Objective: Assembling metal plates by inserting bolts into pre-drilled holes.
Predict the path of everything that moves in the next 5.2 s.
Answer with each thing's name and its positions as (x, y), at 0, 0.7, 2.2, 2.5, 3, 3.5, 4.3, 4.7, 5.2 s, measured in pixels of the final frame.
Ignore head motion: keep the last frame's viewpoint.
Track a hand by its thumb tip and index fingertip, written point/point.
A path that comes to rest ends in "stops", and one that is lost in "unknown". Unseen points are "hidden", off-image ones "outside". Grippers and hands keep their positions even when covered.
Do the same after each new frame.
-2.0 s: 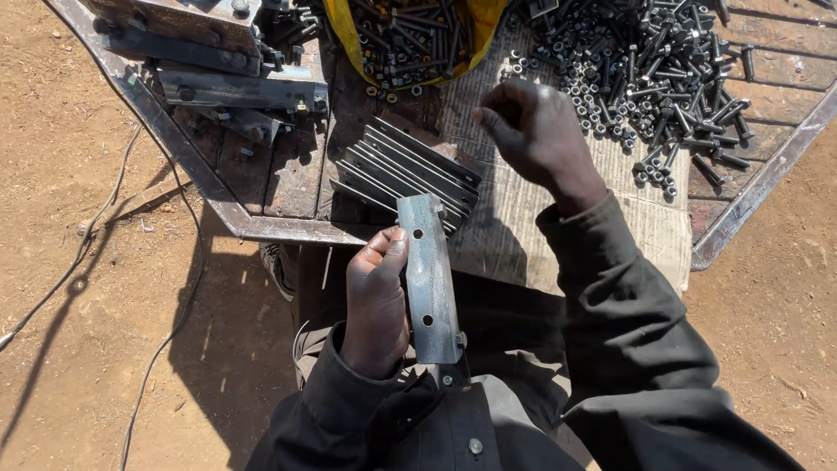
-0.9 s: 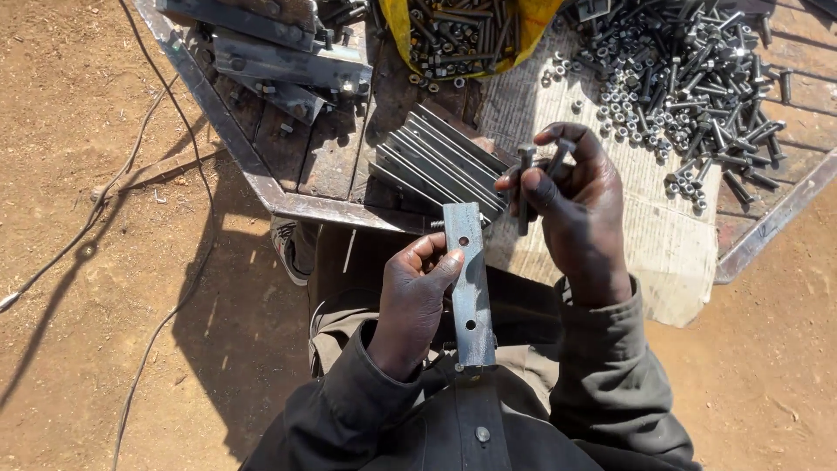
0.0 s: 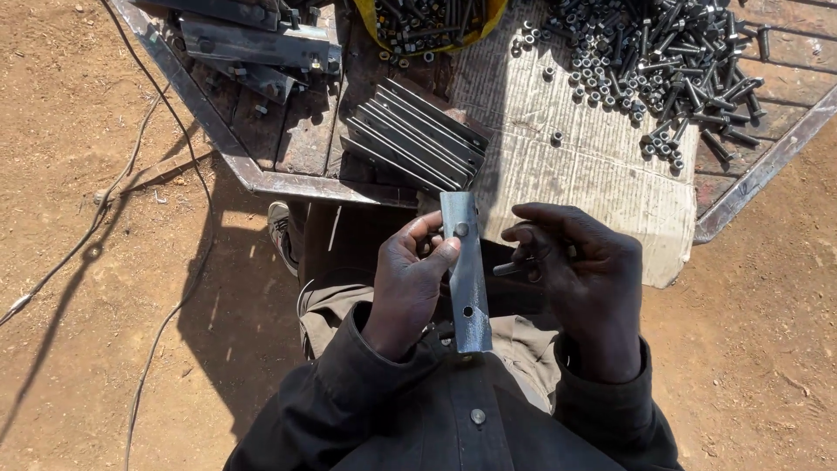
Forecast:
steel angle bracket with holes: (466, 272) (445, 241) outside stops
steel angle bracket with holes: (438, 113) (438, 113) (438, 113) (435, 86) (398, 197) (397, 191) (393, 193) (389, 196) (388, 199)
dark hex bolt: (460, 230) (441, 218) hidden hidden hidden hidden hidden hidden hidden
left hand: (460, 243)/(460, 217) (442, 234)/(444, 216) (431, 205)/(443, 194) (419, 194)/(431, 187) (387, 174)/(370, 188) (386, 169)/(388, 202) (384, 169)/(395, 178) (378, 174)/(391, 176) (378, 176)/(385, 166)
right hand: (514, 233)/(504, 212) (440, 300)/(423, 278) outside (463, 100)/(461, 105) (468, 57)/(473, 68) (614, 20)/(592, 9) (626, 1)/(620, 3) (637, 33)/(644, 12) (604, 21)/(617, 2)

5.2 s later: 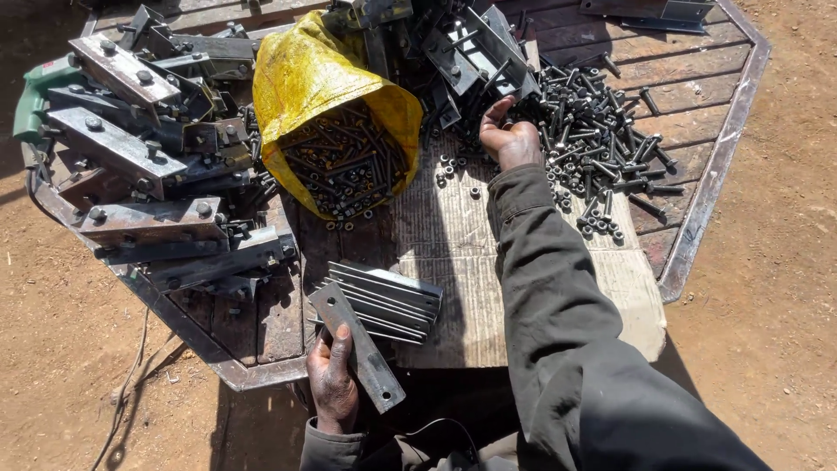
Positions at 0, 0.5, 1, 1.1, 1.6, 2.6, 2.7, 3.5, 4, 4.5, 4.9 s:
steel angle bracket with holes: (487, 59) (492, 60) (496, 57) (496, 54) (496, 47) (502, 46) (507, 52) (507, 47) (512, 59) stops
steel angle bracket with holes: (357, 348) (358, 348) (362, 347) (364, 349) (367, 348) (369, 345) (369, 346) (370, 342) (351, 361) (385, 385) (397, 430)
dark hex bolt: hidden hidden hidden hidden hidden hidden hidden hidden hidden (392, 324) (406, 364)
left hand: (343, 329)/(350, 312) (344, 330)/(347, 312) (349, 330)/(349, 310) (350, 330)/(351, 310) (354, 331)/(356, 315) (357, 327)/(357, 311) (358, 326)/(358, 312) (360, 324)/(363, 312) (342, 337)/(348, 325) (395, 360)/(396, 344) (411, 389)/(391, 349)
right hand: (505, 119)/(509, 103) (498, 111)/(508, 101) (497, 94)/(498, 76) (507, 88)/(504, 75) (517, 51)/(509, 75) (473, 79)/(485, 43) (471, 80)/(473, 48) (462, 91)/(472, 78) (353, 157)/(342, 146) (387, 333)/(397, 317) (396, 375)/(404, 349)

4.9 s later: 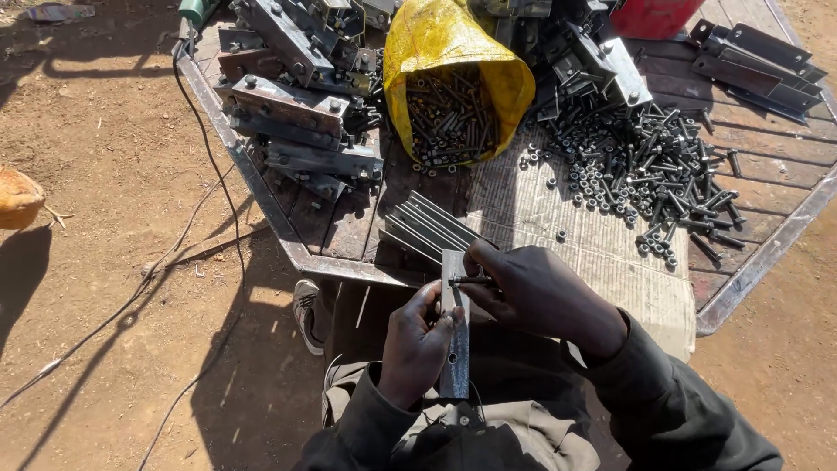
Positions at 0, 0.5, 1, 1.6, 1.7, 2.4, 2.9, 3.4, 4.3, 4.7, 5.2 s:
steel angle bracket with holes: (454, 324) (458, 335) (456, 324) (446, 327) (451, 327) (472, 341) (474, 341) (471, 354) (460, 347) (463, 353) (456, 344)
dark hex bolt: (471, 281) (451, 289) (451, 294) (432, 290) (437, 292) (461, 301) (461, 299) (461, 310) (453, 306) (462, 316) (437, 303)
dark hex bolt: hidden (505, 293) (477, 353) (459, 360) (464, 364) (481, 378) (460, 377) hidden hidden hidden (477, 381)
dark hex bolt: hidden hidden hidden hidden hidden hidden (537, 288) (518, 303) (503, 305) (499, 312) (463, 286)
dark hex bolt: hidden hidden hidden hidden hidden hidden (563, 254) hidden hidden hidden (522, 331)
left hand: (466, 306)/(456, 271) (458, 312)/(451, 283) (457, 311)/(447, 286) (443, 310)/(439, 291) (449, 313)/(445, 294) (469, 320)/(467, 300) (465, 308)/(469, 286) (463, 317)/(470, 293) (455, 309)/(462, 286) (459, 311)/(466, 289) (442, 317)/(449, 298)
right hand: (460, 288)/(473, 269) (501, 286)/(492, 281) (479, 365)/(470, 339) (565, 286)/(562, 255) (654, 212)/(670, 199) (654, 214)/(667, 200) (560, 266)/(562, 236) (510, 306)/(515, 293) (512, 317)/(515, 309) (498, 320)/(501, 306) (530, 340)/(508, 318)

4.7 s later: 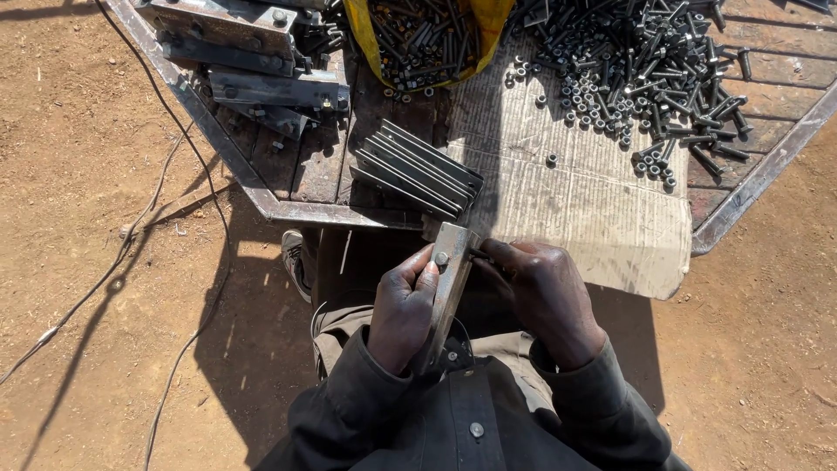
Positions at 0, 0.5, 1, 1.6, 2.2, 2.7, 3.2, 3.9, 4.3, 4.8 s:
steel angle bracket with holes: (443, 297) (438, 288) (419, 277) (421, 274) (434, 274) (429, 272) (424, 287) (448, 300) (440, 285) (434, 273)
dark hex bolt: (441, 259) (415, 247) (392, 243) (390, 241) (405, 237) (400, 238) (395, 245) (434, 253) (417, 242) (416, 227)
dark hex bolt: hidden (461, 323) (456, 315) (451, 305) (463, 307) (459, 305) (451, 313) (464, 313) (471, 314) (471, 309)
dark hex bolt: (479, 253) (443, 227) (414, 218) (412, 214) (429, 213) (425, 214) (423, 222) (469, 238) (438, 218) (433, 202)
dark hex bolt: hidden (503, 270) (435, 334) (432, 333) (446, 336) (442, 334) (435, 349) (451, 363) (441, 351) (433, 343)
left hand: (437, 255)/(444, 230) (421, 261)/(429, 241) (396, 258)/(408, 238) (398, 254)/(409, 236) (410, 254)/(419, 236) (406, 251)/(421, 235) (397, 255)/(418, 242) (442, 266)/(453, 245) (441, 263)/(445, 234) (406, 230)/(446, 244)
right hand: (477, 261)/(480, 246) (511, 279)/(488, 258) (438, 334)/(427, 307) (514, 367)/(500, 324) unknown

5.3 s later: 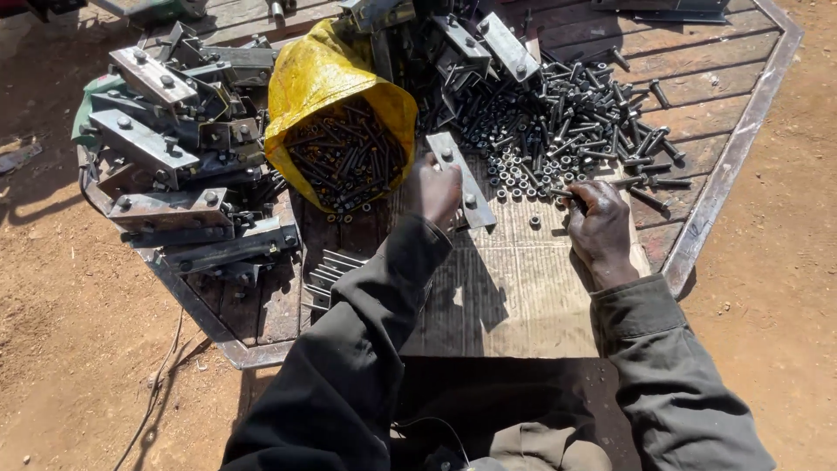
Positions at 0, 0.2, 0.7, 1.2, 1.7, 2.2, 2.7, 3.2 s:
steel angle bracket with holes: (460, 181) (458, 158) (465, 164) stops
steel angle bracket with holes: (380, 268) (380, 268) (380, 268) (380, 268) (390, 273) (393, 271) (390, 271) (410, 327)
dark hex bolt: (446, 154) (440, 137) hidden hidden hidden hidden hidden hidden
dark hex bolt: (469, 200) (477, 171) hidden hidden hidden hidden hidden hidden
handful of dark bolts: (565, 195) (577, 189) (598, 182) (641, 189) (582, 187) (567, 198) (524, 253) (431, 292)
left hand: (460, 169)/(455, 158) (454, 153)/(455, 150) (412, 186)/(400, 173) (391, 301)/(385, 285) (386, 273)/(386, 269) (403, 259)/(398, 254) (400, 256)/(399, 254) (385, 267)/(400, 299)
right hand: (566, 197)/(568, 191) (574, 190)/(577, 188) (593, 186)/(596, 178) (620, 198)/(636, 175) (578, 200)/(579, 168) (582, 188)/(565, 189) (536, 241)/(522, 233) (462, 296)/(439, 290)

